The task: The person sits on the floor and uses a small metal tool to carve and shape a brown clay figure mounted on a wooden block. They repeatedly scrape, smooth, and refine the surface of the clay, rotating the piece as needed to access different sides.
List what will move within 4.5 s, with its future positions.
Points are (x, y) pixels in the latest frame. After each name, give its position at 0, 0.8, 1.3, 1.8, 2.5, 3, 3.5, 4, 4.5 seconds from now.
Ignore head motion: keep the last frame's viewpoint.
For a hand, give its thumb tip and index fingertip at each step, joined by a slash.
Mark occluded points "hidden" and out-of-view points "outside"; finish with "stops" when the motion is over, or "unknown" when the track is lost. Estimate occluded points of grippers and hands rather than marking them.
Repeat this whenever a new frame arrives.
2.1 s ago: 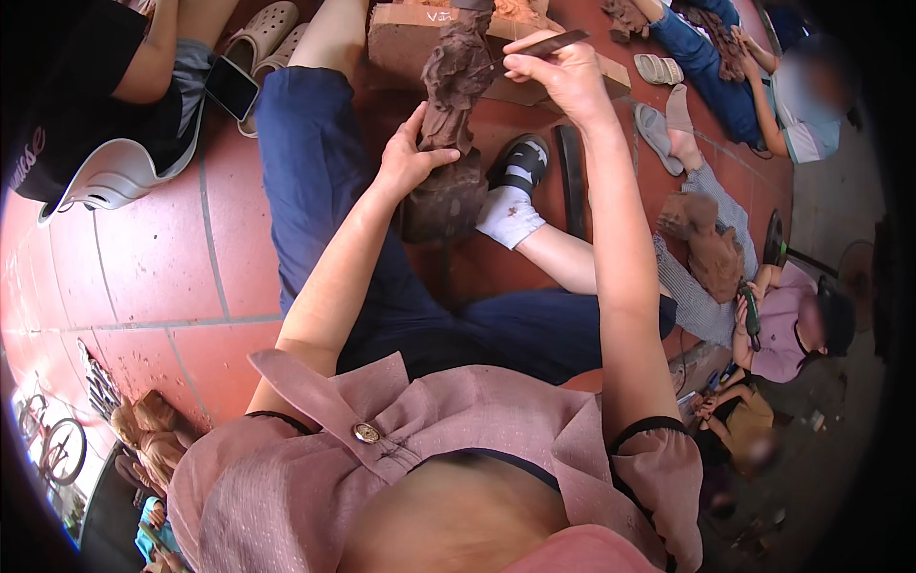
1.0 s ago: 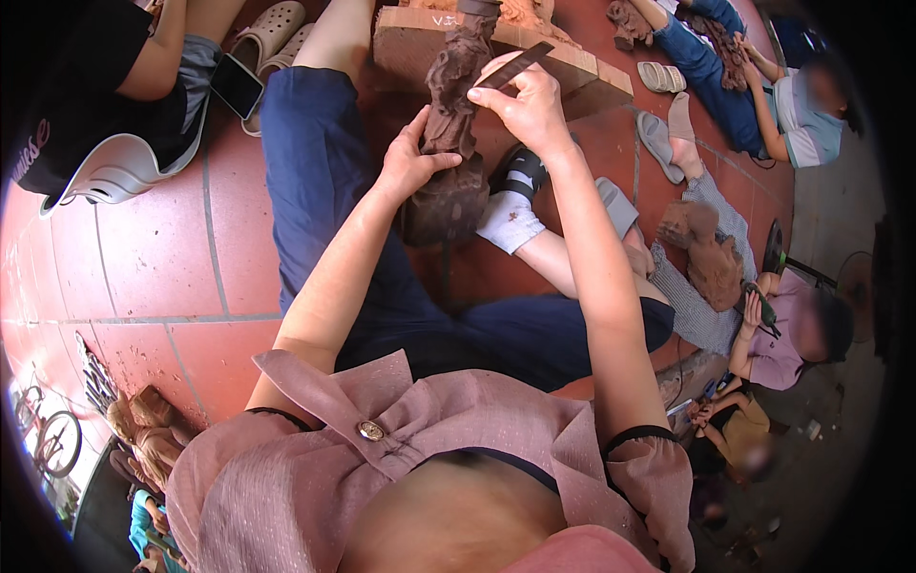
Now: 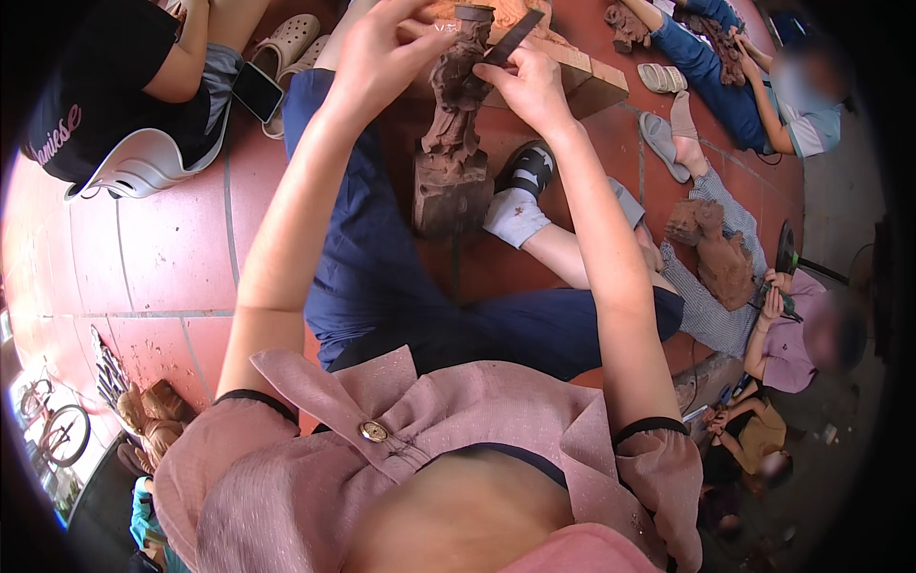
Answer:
flat metal scraping tool: (511, 40) (490, 34) (481, 73) (483, 72) (490, 63) (523, 62) (529, 61) (519, 62) (512, 50)
left hand: (442, 31)/(440, 4) (497, 43)/(477, 38) (497, 46)/(477, 50) (498, 43)/(481, 38) (513, 41)/(495, 34) (519, 62)/(512, 53) (519, 65)/(523, 56) (524, 61)/(524, 55) (518, 56)/(522, 44)
right hand: (475, 68)/(486, 63) (461, 73)/(468, 63) (473, 74)/(481, 67) (466, 66)/(475, 53) (473, 69)/(484, 67) (475, 93)/(482, 85) (478, 88)/(486, 82) (475, 86)/(490, 83) (468, 84)/(485, 76)

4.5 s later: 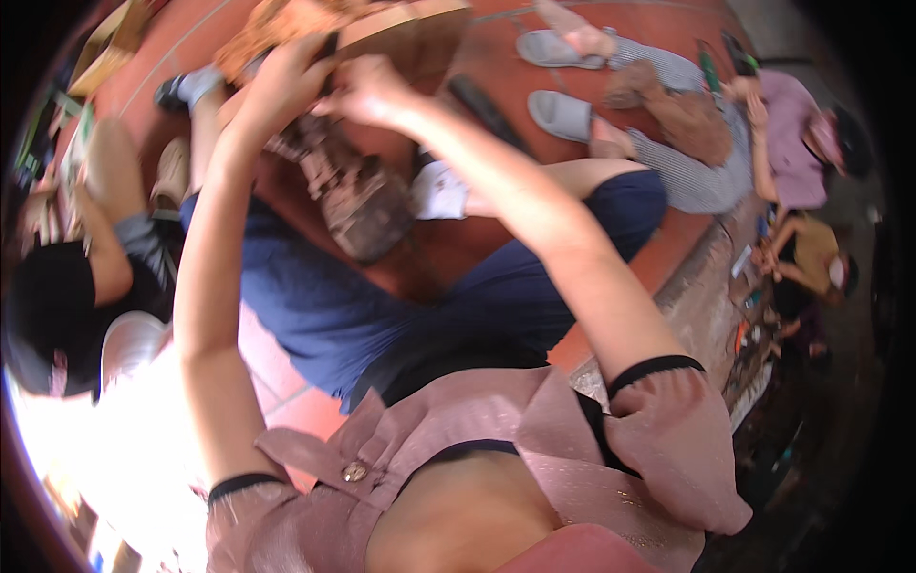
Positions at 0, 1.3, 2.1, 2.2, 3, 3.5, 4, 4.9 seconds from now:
flat metal scraping tool: (328, 57) (380, 71) (406, 142) (380, 130) (342, 98) (334, 102) (345, 85) (346, 104)
left hand: (331, 61)/(332, 45) (281, 80)/(280, 76) (355, 175)/(317, 163) stops
right hand: (313, 114)/(326, 94) (363, 91)/(366, 89) (374, 158)/(381, 158) (349, 147)/(358, 140) (326, 129)/(332, 124) (320, 128)/(323, 115) (328, 123)/(333, 112) (334, 128)/(342, 122)

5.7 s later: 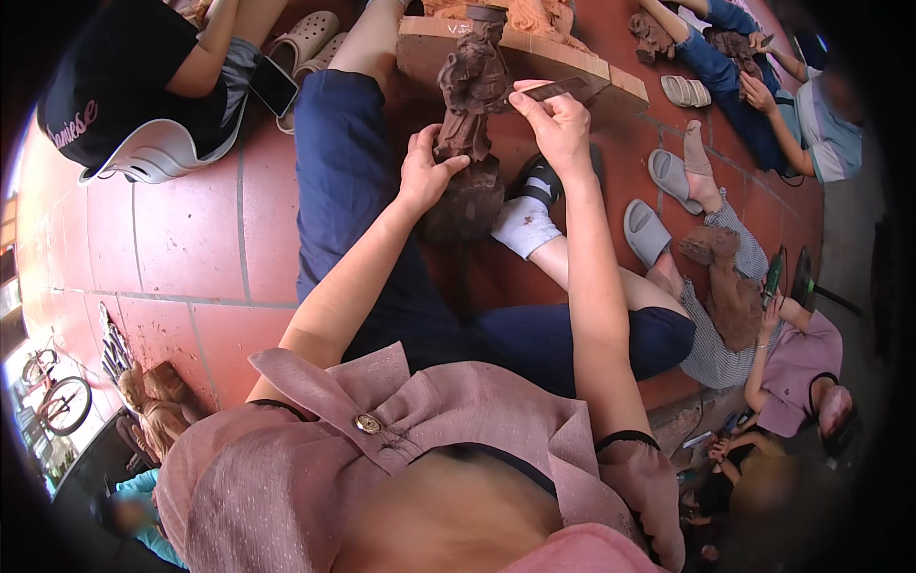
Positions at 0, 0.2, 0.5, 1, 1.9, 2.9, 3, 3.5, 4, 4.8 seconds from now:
flat metal scraping tool: (544, 92) (515, 100) (525, 97) (541, 90) (452, 183) (451, 135) (448, 128) (447, 138) (446, 122) (444, 158)
left hand: (465, 158)/(440, 128) (466, 161)/(440, 129) (466, 162)/(441, 129) (466, 162)/(441, 127) (479, 222)/(463, 245) (447, 167)/(454, 175) (443, 158)/(451, 166) (442, 170)/(453, 175) (438, 151)/(449, 161) (440, 177)/(448, 191)
right hand: (512, 100)/(521, 101) (488, 117)/(493, 111) (492, 114)/(498, 110) (509, 96)/(512, 92) (458, 206)/(460, 186) (456, 131)/(453, 142) (451, 126)/(449, 139) (450, 134)/(448, 146) (450, 119)/(449, 133) (448, 149)/(449, 166)

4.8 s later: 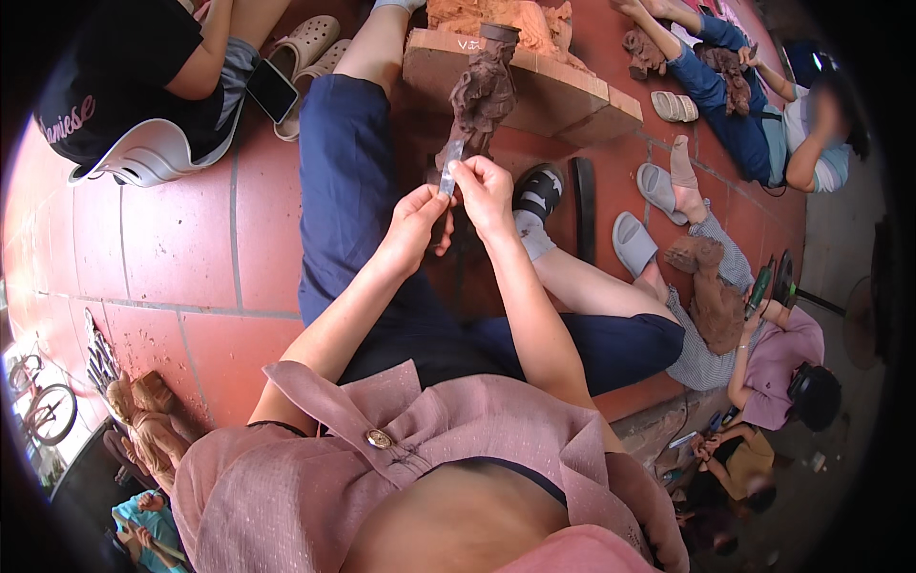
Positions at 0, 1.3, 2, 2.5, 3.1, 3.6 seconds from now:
flat metal scraping tool: (449, 170) (450, 126) (445, 126) (437, 164) (445, 114) (433, 134)
left hand: (445, 190)/(452, 204) (440, 148)/(448, 163) (426, 145)/(436, 161) (420, 185)/(430, 202) (422, 135)/(433, 149) (408, 153)/(422, 168)
right hand: (453, 162)/(453, 178) (453, 120)/(451, 144) (449, 120)/(444, 145) (439, 160)/(438, 186) (447, 110)/(442, 134) (436, 128)/(431, 153)

